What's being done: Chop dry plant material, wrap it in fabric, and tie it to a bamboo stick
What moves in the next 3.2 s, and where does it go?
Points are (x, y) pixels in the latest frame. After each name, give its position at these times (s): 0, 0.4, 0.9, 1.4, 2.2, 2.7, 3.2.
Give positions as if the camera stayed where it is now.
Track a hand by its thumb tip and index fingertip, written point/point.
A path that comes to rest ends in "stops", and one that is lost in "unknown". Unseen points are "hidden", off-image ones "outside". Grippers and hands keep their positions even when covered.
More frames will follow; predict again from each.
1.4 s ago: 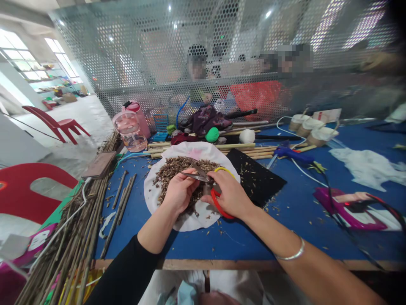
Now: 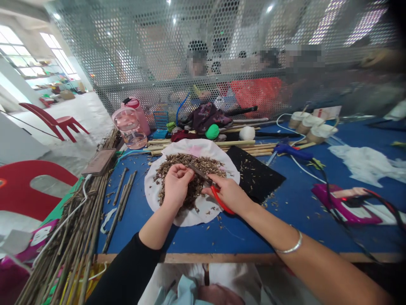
red and yellow scissors: (211, 184) (224, 173) (228, 171) (217, 181) (212, 186) (214, 183) (231, 172)
left hand: (194, 170)/(185, 169) (191, 169)/(188, 167) (198, 171)/(205, 174) (195, 168)/(191, 165) (198, 175)/(187, 160) (194, 172)/(185, 165) (193, 166)/(197, 162)
right hand: (203, 188)/(204, 183) (212, 177)/(216, 167) (219, 174)/(220, 164) (206, 186)/(209, 172) (201, 195)/(204, 176) (204, 191)/(206, 178) (220, 178)/(218, 167)

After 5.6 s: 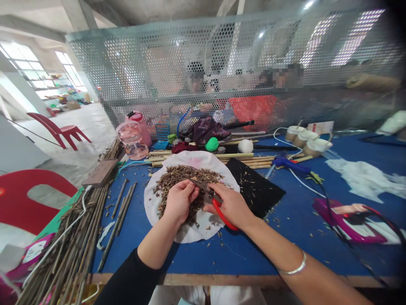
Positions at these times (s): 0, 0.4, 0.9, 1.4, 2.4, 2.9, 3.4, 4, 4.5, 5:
red and yellow scissors: (213, 196) (218, 198) (238, 183) (239, 181) (213, 195) stops
right hand: (203, 205)/(205, 187) (209, 207)/(212, 196) (230, 190)/(225, 179) (233, 190)/(226, 177) (202, 208)/(207, 186) (202, 207)/(206, 187) (202, 206)/(206, 191) (201, 206)/(205, 187) (202, 203)/(206, 193) (202, 203)/(206, 193)

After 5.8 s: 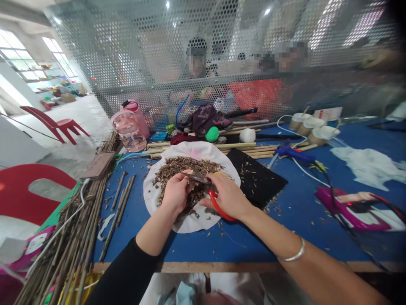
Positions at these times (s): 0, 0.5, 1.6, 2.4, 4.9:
left hand: (196, 173)/(193, 173) (195, 174)/(186, 172) (195, 175)/(186, 173) (194, 177)/(184, 176) (193, 173)/(188, 172)

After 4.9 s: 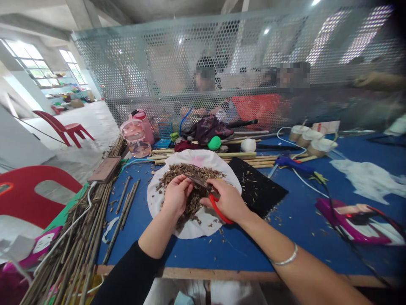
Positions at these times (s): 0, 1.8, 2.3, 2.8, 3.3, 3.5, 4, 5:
red and yellow scissors: (211, 192) (211, 191) (211, 195) (210, 194) (214, 195) (227, 191) (228, 186) (220, 191)
left hand: (196, 179)/(191, 179) (192, 173)/(187, 175) (195, 176)/(189, 174) (194, 177)/(186, 172) (191, 180)/(185, 174) (179, 183)/(182, 172) (185, 195)/(187, 196) (198, 177)/(200, 183)
right hand: (201, 198)/(205, 183) (198, 202)/(204, 184) (198, 199)/(203, 193) (199, 203)/(204, 185) (204, 202)/(209, 198) (216, 197)/(214, 186) (216, 192)/(215, 180) (208, 202)/(209, 181)

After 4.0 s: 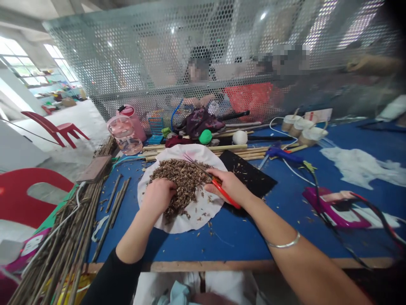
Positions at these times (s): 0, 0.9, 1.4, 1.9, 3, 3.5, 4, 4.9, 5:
red and yellow scissors: (214, 180) (207, 185) (218, 178) (231, 172) (201, 188) stops
left hand: (173, 190)/(176, 191) (184, 172)/(187, 177) (187, 175)/(191, 174) (200, 170)/(203, 170) (184, 175)/(177, 174) (180, 174)/(175, 175) (179, 175)/(173, 173) (179, 176)/(170, 174) (178, 177)/(169, 175)
right hand: (201, 185)/(203, 174) (195, 196)/(197, 175) (210, 186)/(206, 177) (241, 167)/(219, 173) (190, 198)/(194, 178) (188, 198)/(192, 182) (188, 194)/(194, 193) (187, 196)/(192, 186) (187, 196)/(193, 188)

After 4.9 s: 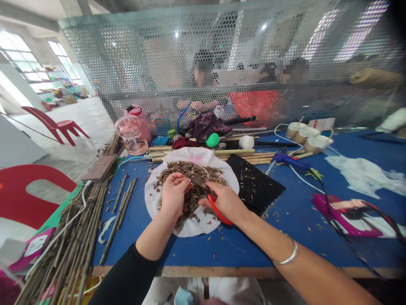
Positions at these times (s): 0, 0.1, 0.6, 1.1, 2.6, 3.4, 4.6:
red and yellow scissors: (210, 192) (210, 193) (212, 194) (216, 187) (227, 189) (257, 190) (272, 188)
right hand: (198, 200)/(203, 189) (199, 199)/(203, 191) (202, 199)/(208, 196) (204, 193)/(209, 181) (213, 193)/(223, 198) (246, 194)/(250, 184) (222, 169)/(222, 162)

